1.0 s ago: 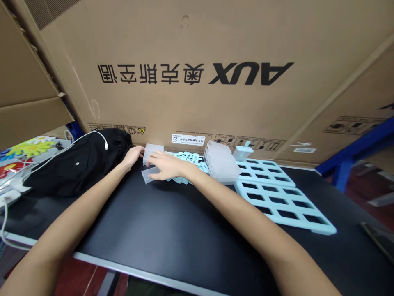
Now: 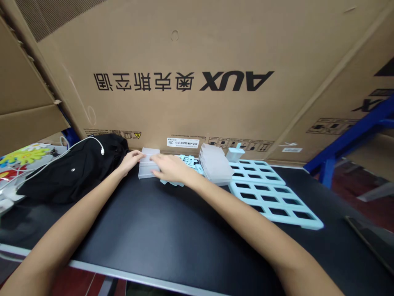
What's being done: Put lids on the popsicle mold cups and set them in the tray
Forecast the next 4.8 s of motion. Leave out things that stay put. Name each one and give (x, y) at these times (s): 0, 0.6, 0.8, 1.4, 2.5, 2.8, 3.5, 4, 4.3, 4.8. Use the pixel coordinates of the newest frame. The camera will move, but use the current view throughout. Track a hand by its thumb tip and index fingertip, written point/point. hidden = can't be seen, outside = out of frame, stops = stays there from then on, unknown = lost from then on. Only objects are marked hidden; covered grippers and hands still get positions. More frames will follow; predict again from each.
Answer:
assembled popsicle mold with blue lid and handle: (235, 154) (236, 152) (236, 155) (240, 150) (192, 147) (188, 147) hidden hidden hidden hidden
right hand: (154, 169)/(153, 161) (229, 154)/(237, 153) (226, 159)/(233, 162) (230, 155)/(237, 157) (187, 152)/(196, 143) (184, 151)/(192, 142) (147, 175)/(146, 167) (244, 162)/(249, 159) (246, 182)/(251, 186) (241, 181)/(247, 187)

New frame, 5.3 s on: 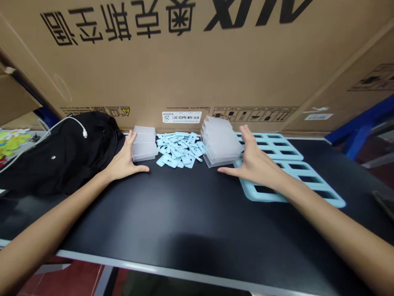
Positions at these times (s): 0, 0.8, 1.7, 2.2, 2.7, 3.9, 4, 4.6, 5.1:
small stack of translucent cups: (145, 144) (154, 139) (158, 136) (157, 140) (153, 140) stops
large stack of translucent cups: (221, 142) (190, 144) (192, 139) (216, 130) (207, 132) (194, 133) (195, 133) (201, 133) (207, 131)
pile of light blue lids and sticks: (180, 150) (176, 164) (178, 163) (181, 161) stops
translucent mold cup: hidden hidden hidden hidden hidden hidden hidden (205, 145) (212, 137)
light blue slotted lid: hidden hidden hidden hidden hidden (171, 180) (171, 180) (177, 184) (191, 182)
left hand: (150, 171)/(136, 131) (187, 181)/(181, 141) (170, 158)/(161, 146) (143, 138)/(145, 138) (151, 179)/(151, 156) (148, 167)/(150, 161) (149, 172)/(154, 164) (162, 187)/(163, 179) (186, 189)/(180, 185)
right hand: (220, 167)/(241, 125) (192, 160)/(192, 129) (186, 131)/(182, 110) (220, 139)/(227, 123) (213, 140)/(219, 123) (199, 152)/(200, 123) (199, 152)/(202, 124) (202, 151)/(209, 123) (216, 140)/(217, 132)

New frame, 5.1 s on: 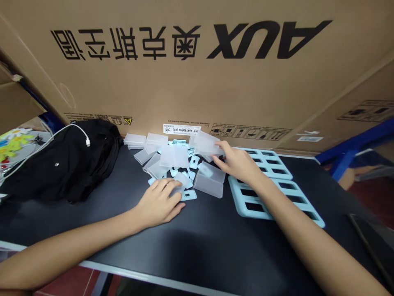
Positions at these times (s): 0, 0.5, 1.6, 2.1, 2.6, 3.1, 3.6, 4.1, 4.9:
translucent mold cup: (211, 151) (221, 195) (226, 194) (210, 202) (208, 206) (209, 203) (189, 216) (192, 219) (205, 202)
light blue slotted lid: (188, 195) (211, 225) (207, 210) (204, 210) (202, 211) (199, 209) (195, 215) (201, 218) (212, 200)
light blue popsicle stick: hidden hidden hidden hidden hidden hidden hidden (188, 160) (217, 195)
left hand: (183, 202)/(177, 198) (200, 235)/(205, 223) (200, 216)/(200, 209) (200, 215)/(197, 207) (197, 216)/(196, 207) (196, 213)/(197, 202) (198, 225)/(193, 211) (203, 231)/(199, 220) (209, 211)/(208, 194)
right hand: (214, 155)/(215, 146) (226, 199)/(231, 200) (239, 201)/(232, 181) (222, 208)/(208, 193) (219, 212)/(202, 193) (224, 197)/(209, 185) (191, 167)/(189, 164) (193, 169)/(189, 160) (217, 201)/(211, 194)

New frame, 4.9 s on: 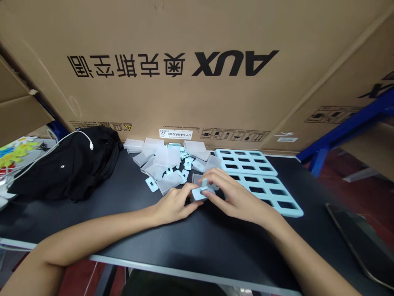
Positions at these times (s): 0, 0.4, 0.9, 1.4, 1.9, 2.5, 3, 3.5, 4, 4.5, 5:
translucent mold cup: (196, 195) (209, 182) (231, 148) stops
light blue slotted lid: (202, 192) (213, 178) (237, 141) stops
light blue popsicle stick: (204, 184) (216, 171) (243, 136) (237, 138) stops
translucent mold cup: (212, 164) (212, 164) (212, 164) (212, 164) (214, 165) (215, 167) (216, 167) (219, 189) (222, 204) (211, 182) (218, 188)
light blue slotted lid: hidden hidden hidden hidden hidden (199, 178) (203, 188) (200, 192) (193, 212) (214, 218) (205, 203)
translucent mold cup: (204, 181) (204, 181) (204, 181) (204, 181) (214, 196) (211, 197) (214, 203) (211, 208) (211, 208) (201, 181) (203, 176)
left hand: (201, 204)/(200, 189) (210, 194)/(206, 181) (208, 225)/(208, 225) (203, 203)/(205, 190) (207, 199)/(202, 189) (200, 193)/(196, 192) (206, 207)/(199, 201) (208, 214)/(198, 205) (194, 237)/(188, 228) (203, 226)/(206, 225) (202, 210)/(201, 198)
right hand: (206, 191)/(200, 186) (204, 181)/(209, 169) (225, 144)/(233, 138) (223, 151)/(236, 139) (204, 170)/(212, 157) (207, 175)/(212, 158) (210, 173)/(208, 165) (219, 192)/(215, 184) (232, 206)/(215, 202) (217, 186)/(212, 183) (216, 192)/(208, 175)

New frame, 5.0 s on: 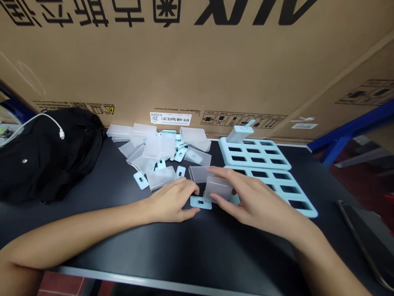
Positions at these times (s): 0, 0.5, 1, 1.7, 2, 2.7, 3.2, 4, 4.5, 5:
translucent mold cup: (218, 188) (207, 195) (205, 197) (211, 201) (212, 215) (190, 209) (195, 202) (200, 202) (257, 153) (260, 136)
light blue slotted lid: (201, 202) (197, 200) (196, 199) (191, 206) (185, 210) (200, 208) (204, 201) (206, 200) (273, 146) (271, 128)
light blue popsicle stick: hidden hidden hidden hidden hidden (177, 143) (218, 182) (209, 198) (283, 140) (279, 123)
left hand: (196, 210)/(196, 196) (197, 208)/(194, 195) (197, 207)/(193, 194) (199, 213)/(195, 198) (195, 219)/(189, 204) (202, 220)/(194, 209) (203, 213)/(187, 204) (202, 211)/(191, 201) (198, 208)/(194, 203) (198, 213)/(199, 215)
right hand: (215, 194)/(206, 172) (209, 201)/(199, 194) (206, 203)/(205, 199) (225, 179)/(209, 187) (177, 164)/(179, 158) (185, 149)/(181, 149) (225, 180)/(227, 187) (218, 204)/(211, 203) (276, 153)/(268, 144) (274, 131)/(269, 128)

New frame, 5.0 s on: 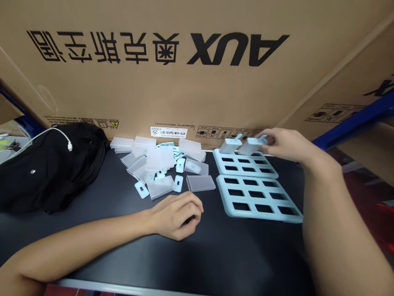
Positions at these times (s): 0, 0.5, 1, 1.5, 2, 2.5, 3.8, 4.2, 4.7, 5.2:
light blue slotted lid: (257, 141) (250, 142) (248, 142) (249, 143) stops
translucent mold cup: (201, 183) (201, 183) (201, 183) (201, 183) (201, 183) (203, 186) (210, 204) (206, 205) (202, 205) (200, 203)
light blue slotted lid: (178, 183) (178, 183) (178, 183) (180, 180) (182, 183) (185, 185) (198, 209) stops
left hand: (196, 219)/(197, 221) (196, 221)/(198, 223) (195, 218)/(197, 222) (191, 206)/(194, 200) (192, 203)/(193, 194) (188, 201)/(184, 193) (200, 219)/(194, 205) stops
right hand: (260, 144)/(256, 141) (260, 143)/(253, 138) (247, 140)/(254, 142) (247, 142)/(257, 143) (249, 140)/(256, 136) (217, 198)/(204, 183) (215, 212)/(205, 195) (209, 214)/(196, 190) (205, 214)/(191, 186) (205, 217)/(191, 183)

